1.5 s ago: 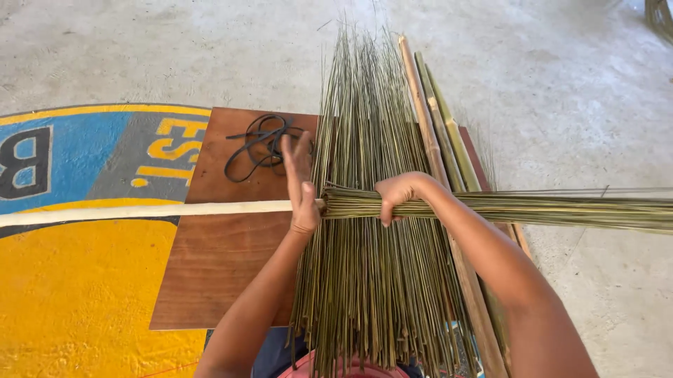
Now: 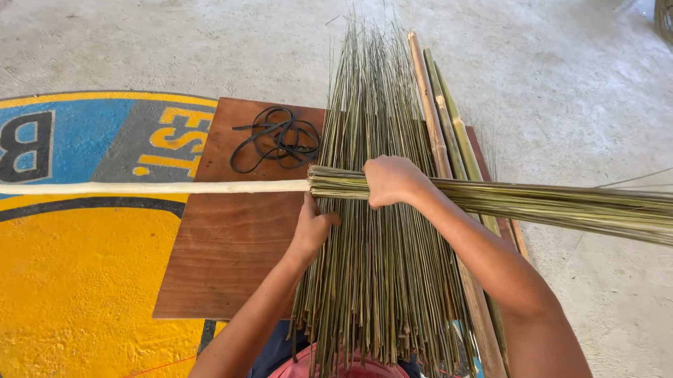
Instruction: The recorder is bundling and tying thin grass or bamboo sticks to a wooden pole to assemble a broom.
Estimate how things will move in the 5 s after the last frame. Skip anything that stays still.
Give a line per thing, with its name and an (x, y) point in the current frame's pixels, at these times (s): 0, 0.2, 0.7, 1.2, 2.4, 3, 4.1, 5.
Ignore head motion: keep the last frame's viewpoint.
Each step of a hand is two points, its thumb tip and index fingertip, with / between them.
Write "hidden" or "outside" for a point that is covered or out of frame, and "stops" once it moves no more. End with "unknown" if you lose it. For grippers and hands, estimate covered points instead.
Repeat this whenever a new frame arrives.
grass bundle on a pale wooden pole: (350, 184) (356, 184) (356, 180) (353, 189) (369, 190) (363, 188) (359, 194) (363, 207)
left hand: (337, 219)/(326, 187) (331, 218)/(326, 183) (336, 219)/(323, 172) (302, 143)/(296, 137) (351, 204)/(366, 150) (342, 187)/(347, 176) (336, 204)/(340, 193) (340, 213)/(343, 202)
right hand: (380, 200)/(380, 188) (387, 207)/(393, 199) (382, 205)/(383, 199) (390, 191)/(382, 184) (392, 193)/(381, 172) (390, 193)/(371, 158) (366, 222)/(359, 154) (380, 215)/(380, 211)

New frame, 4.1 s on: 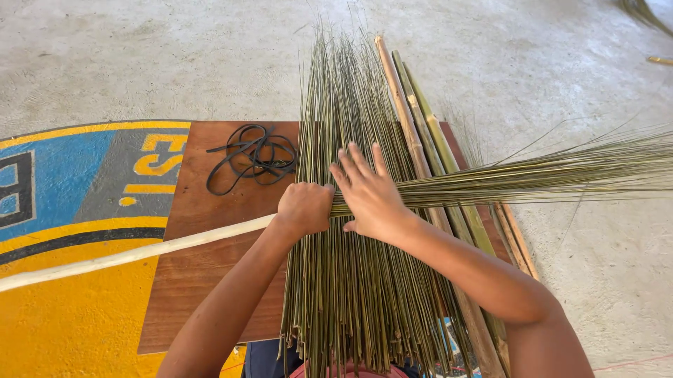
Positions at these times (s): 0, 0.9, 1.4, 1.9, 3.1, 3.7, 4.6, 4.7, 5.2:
grass bundle on a pale wooden pole: (339, 203) (344, 215) (338, 218) (338, 216) (339, 221) (337, 217) (343, 212) stops
black rubber strip: (236, 164) (236, 164) (236, 164) (239, 161) (132, 128) (236, 275) (237, 275) (237, 275) (245, 269)
left hand: (317, 214)/(320, 203) (322, 223)/(324, 212) (293, 152)/(290, 144) (260, 159)/(259, 158) (199, 36)/(215, 43) (296, 157)/(303, 167) (331, 213)/(339, 223) stops
right hand: (348, 229)/(333, 163) (363, 221)/(362, 216) (364, 223)/(362, 218) (363, 221)/(362, 218) (364, 223)/(363, 222) (362, 219)/(362, 215) (366, 218)/(334, 181) (366, 218)/(335, 189) (368, 219)/(333, 187)

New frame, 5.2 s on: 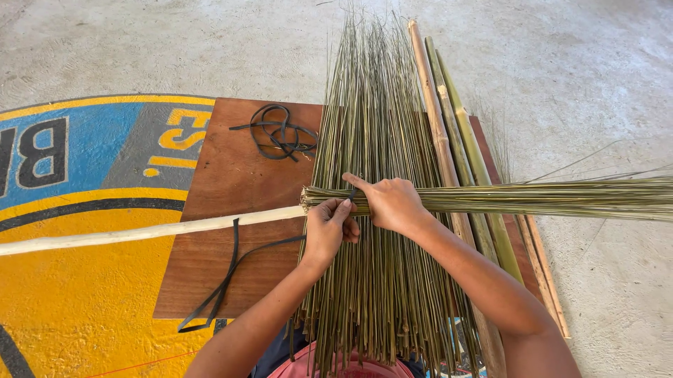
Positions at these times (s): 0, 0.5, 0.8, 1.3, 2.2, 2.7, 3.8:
grass bundle on a pale wooden pole: (357, 202) (354, 183) (368, 169) (354, 212) (356, 219) (340, 226) (326, 236)
black rubber strip: (254, 250) (361, 215) (381, 168) (376, 208) (366, 217) (351, 208) (360, 175)
left hand: (346, 200)/(355, 212) (358, 249)/(356, 245) (338, 187)/(340, 181) (386, 156)/(396, 147) (368, 191)/(349, 188) (377, 113)/(371, 130) outside/(307, 6)
right hand: (381, 209)/(347, 174) (378, 191)/(360, 173) (413, 174)/(384, 154) (392, 231)/(376, 204) (385, 231)/(361, 199) (375, 226)/(361, 211) (356, 230)/(354, 220)

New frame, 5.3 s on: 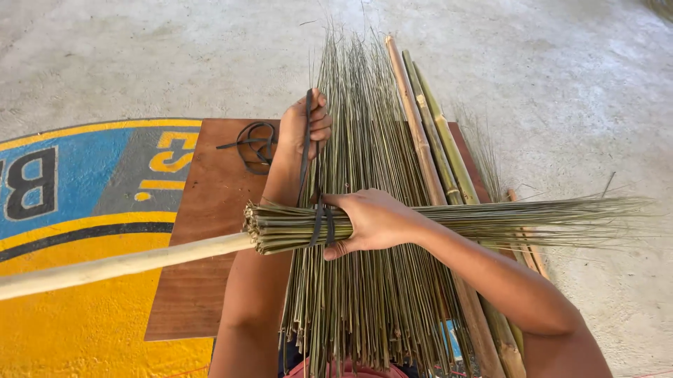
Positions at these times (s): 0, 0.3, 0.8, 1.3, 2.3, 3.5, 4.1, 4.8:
grass bundle on a pale wooden pole: (313, 226) (317, 222) (350, 199) (361, 197) (334, 237) (338, 195) (375, 187) (351, 226)
black rubber strip: (320, 216) (329, 221) (356, 204) (372, 201) (345, 234) (352, 197) (388, 190) (365, 225)
left hand: (311, 89)/(317, 103) (301, 110)/(307, 120) (123, 151)/(132, 159) (229, 241)/(205, 249) (333, 120)/(329, 120) (334, 247)/(326, 245) (215, 268)/(191, 266) (370, 218)/(362, 239)
right hand: (328, 265)/(326, 206) (332, 257)/(324, 208) (353, 230)/(354, 188) (365, 229)/(371, 182) (367, 248)/(364, 225) (340, 230)/(359, 197) (371, 217)/(396, 188) (367, 242)/(376, 199)

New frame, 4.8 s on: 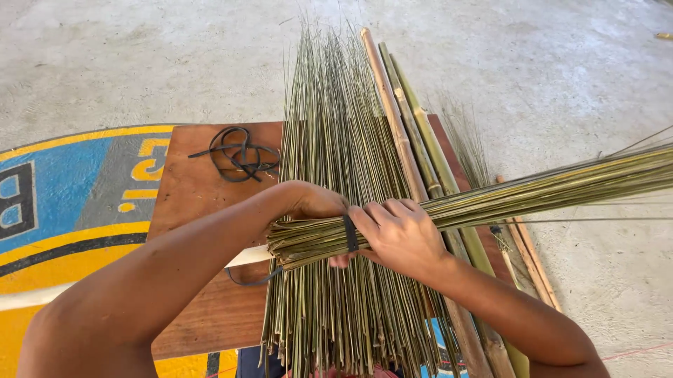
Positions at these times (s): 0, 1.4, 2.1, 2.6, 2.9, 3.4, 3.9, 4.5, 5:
grass bundle on a pale wooden pole: (334, 236) (322, 206) (314, 212) (319, 203) (323, 193) (318, 233) (329, 241) (333, 244) (328, 191)
black rubber strip: (350, 233) (330, 211) (327, 211) (327, 202) (336, 195) (336, 234) (347, 239) (347, 243) (338, 195)
left hand: (357, 224)/(349, 246) (348, 259)/(339, 260) (329, 258)/(328, 256) (102, 245)/(128, 256) (226, 273)/(215, 275) (352, 204)/(357, 213) (323, 175)/(311, 176) (333, 108)/(313, 107) (333, 274)/(324, 275)
right hand: (353, 251)/(358, 208) (336, 221)/(352, 206) (322, 228)/(349, 223) (323, 218)/(349, 210) (329, 218)/(352, 185) (334, 254)/(348, 214) (343, 271)/(359, 226) (354, 258)/(360, 233) (349, 206)/(358, 194)

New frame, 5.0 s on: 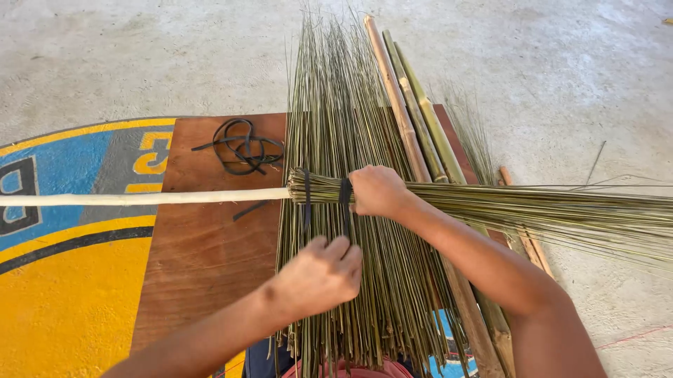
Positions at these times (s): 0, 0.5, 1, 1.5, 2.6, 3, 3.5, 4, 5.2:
grass bundle on a pale wooden pole: (332, 190) (330, 197) (331, 195) (339, 238) (353, 264) (350, 241) (341, 205) (340, 205) (330, 255)
black rubber strip: (345, 193) (342, 196) (343, 197) (357, 241) (370, 263) (365, 238) (354, 206) (354, 202) (349, 258)
left hand: (341, 273)/(332, 274) (323, 258)/(322, 256) (212, 303)/(199, 303) (362, 188)/(363, 199) (341, 159)/(332, 154) (352, 132)/(338, 141) (339, 271)/(332, 270) (340, 266)/(336, 263) (363, 234)/(359, 245)
right hand: (354, 205)/(362, 192) (334, 221)/(362, 206) (334, 221)/(358, 204) (357, 258)/(374, 228) (371, 291)/(380, 250) (386, 250)/(377, 229) (361, 224)/(368, 209) (341, 222)/(378, 216) (337, 280)/(369, 250)

